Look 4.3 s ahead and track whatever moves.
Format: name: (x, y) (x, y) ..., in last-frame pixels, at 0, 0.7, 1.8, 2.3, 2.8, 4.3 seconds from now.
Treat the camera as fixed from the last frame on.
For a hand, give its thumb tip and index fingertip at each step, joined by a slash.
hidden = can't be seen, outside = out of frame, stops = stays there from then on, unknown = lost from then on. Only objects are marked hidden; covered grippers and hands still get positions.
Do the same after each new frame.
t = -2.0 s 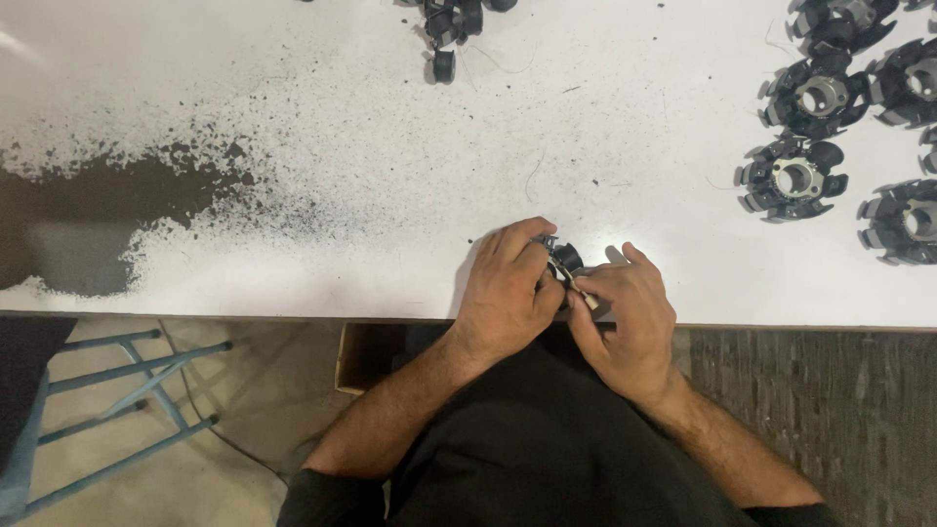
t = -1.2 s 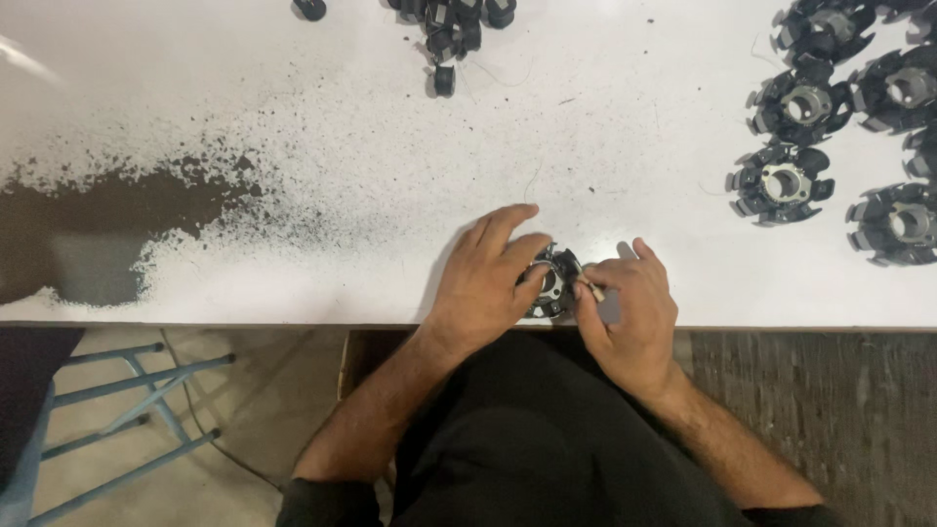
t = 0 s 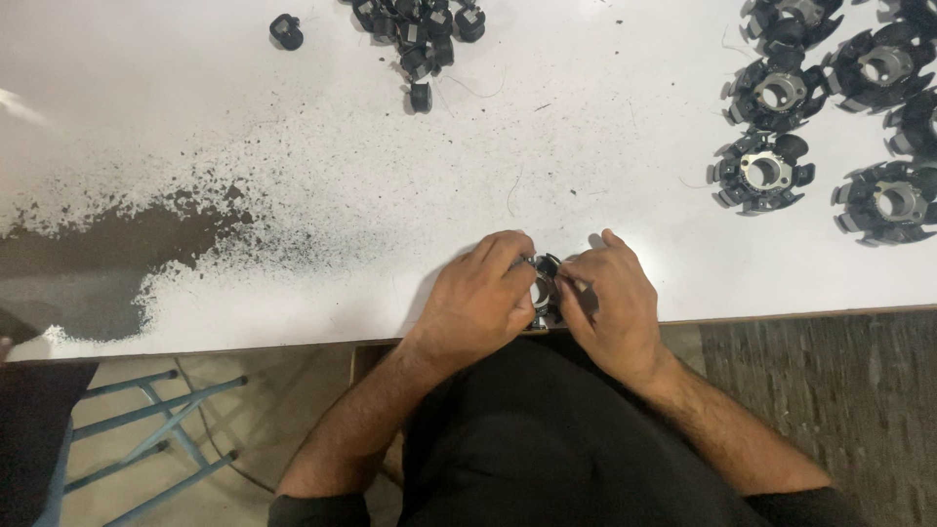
small scraping blade with pale handle: (575, 283) (579, 305) hidden (662, 212) (583, 263) (574, 280)
black stator core with metal hub: (536, 291) (539, 296) (578, 259) (676, 134) stops
black stator core with metal hub: hidden (341, 130) (341, 130) (441, 156) (528, 263) (536, 270)
left hand: (524, 289)/(525, 274) (531, 283)/(524, 273) (533, 280)/(525, 276) (474, 188)/(439, 119) (518, 273)/(506, 272) (536, 269)/(530, 260)
right hand: (562, 282)/(569, 267) (563, 298)/(571, 290) (600, 256)/(599, 240) (652, 215)/(665, 204) (570, 266)/(577, 256) (561, 282)/(568, 268)

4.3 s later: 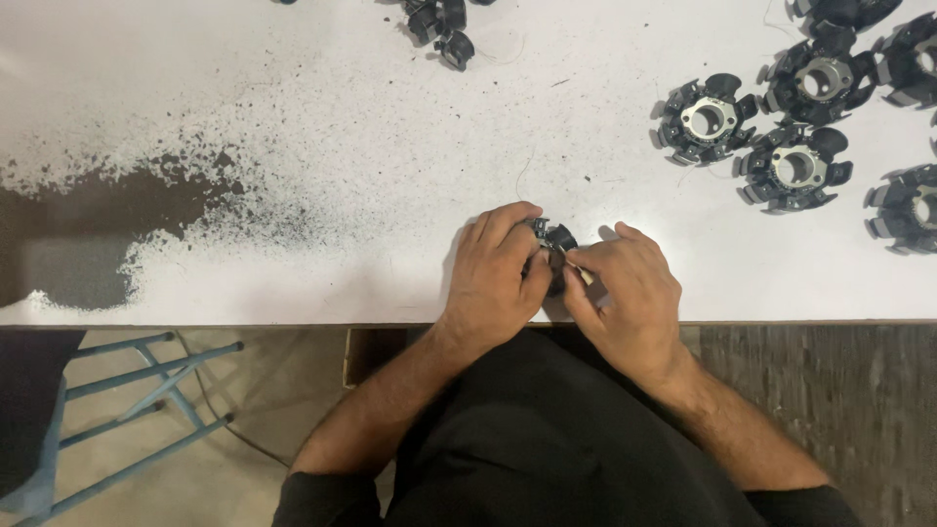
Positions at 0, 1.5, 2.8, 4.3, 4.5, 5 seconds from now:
small scraping blade with pale handle: (580, 271) (585, 260) (579, 276) (886, 170) (856, 203) (613, 266)
black stator core with metal hub: (540, 258) (533, 262) (542, 266) (867, 182) (876, 182) (876, 182)
black stator core with metal hub: hidden (434, 63) (434, 63) (441, 58) (468, 109) (546, 279)
left hand: (540, 257)/(535, 247) (515, 240)/(515, 222) (526, 254)/(524, 240) (475, 99)/outside (497, 148)/(453, 76) (562, 313)/(554, 271)
right hand: (566, 272)/(575, 258) (569, 258)/(579, 249) (562, 275)/(567, 261) (880, 198)/(893, 188) (845, 220)/(867, 215) (603, 274)/(617, 260)

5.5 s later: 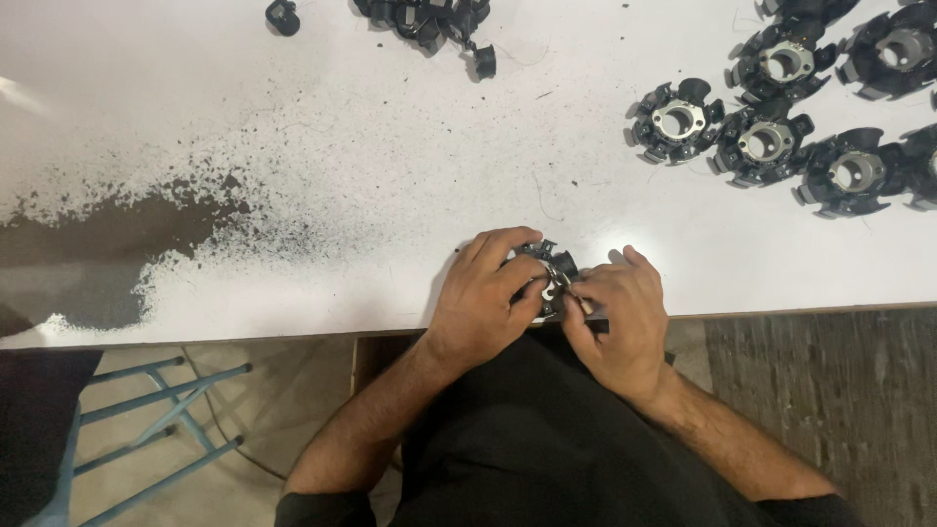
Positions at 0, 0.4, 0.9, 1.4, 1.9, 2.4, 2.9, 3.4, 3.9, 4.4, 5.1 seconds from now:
small scraping blade with pale handle: (581, 302) (581, 301) (584, 299) (584, 294) (585, 281) (573, 294) (568, 301) (670, 248) (770, 196) (733, 216) (561, 291)
black stator core with metal hub: (537, 283) (542, 281) (543, 280) (538, 283) (536, 281) (535, 286) (533, 290) (556, 290) (730, 212) stops
black stator core with metal hub: hidden (352, 128) (352, 128) (352, 128) (352, 128) (352, 128) (352, 128) (352, 128) (401, 153) (521, 268) (521, 273)
left hand: (537, 286)/(536, 273) (543, 293)/(542, 277) (543, 282)/(538, 274) (539, 272)/(530, 260) (524, 270)/(521, 257) (526, 269)/(522, 255) (517, 278)/(514, 265) (540, 282)/(533, 273) (439, 190)/(399, 100) (541, 291)/(538, 248) (525, 288)/(522, 272)
right hand: (568, 300)/(578, 287) (569, 299)/(576, 286) (571, 299)/(578, 283) (577, 296)/(580, 280) (572, 278)/(577, 269) (558, 293)/(562, 280) (553, 299)/(557, 287) (581, 292)/(584, 279) (761, 206)/(777, 205) (712, 223)/(728, 220) (551, 291)/(554, 275)

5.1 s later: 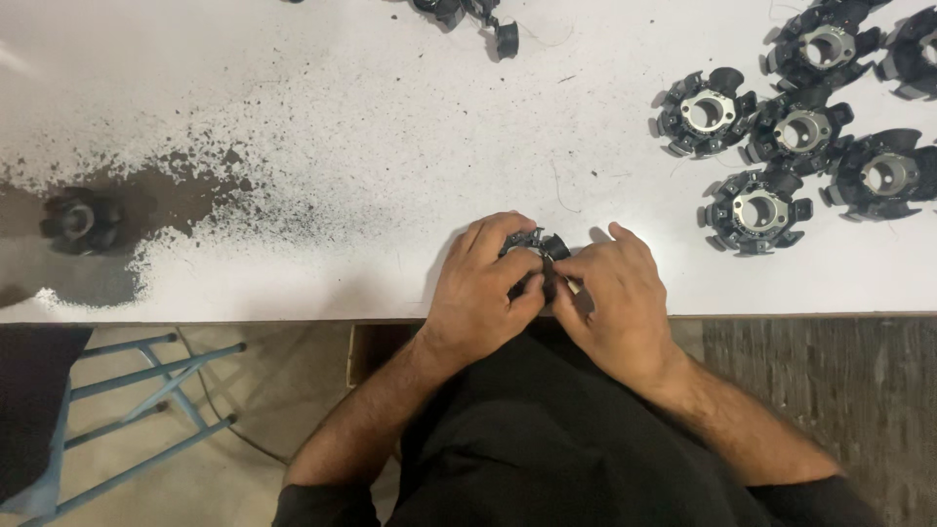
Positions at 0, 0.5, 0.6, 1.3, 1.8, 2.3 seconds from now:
small scraping blade with pale handle: (571, 284) (579, 285) (579, 285) (604, 280) (578, 264) (568, 281)
left hand: (534, 279)/(532, 263) (537, 266)/(529, 256) (538, 266)/(532, 256) (539, 258)/(528, 238) (529, 264)/(529, 249) (517, 261)/(514, 248)
right hand: (560, 284)/(565, 267) (565, 286)/(569, 268) (565, 284)/(567, 268) (586, 276)/(593, 263) (568, 267)/(573, 253) (556, 280)/(560, 266)

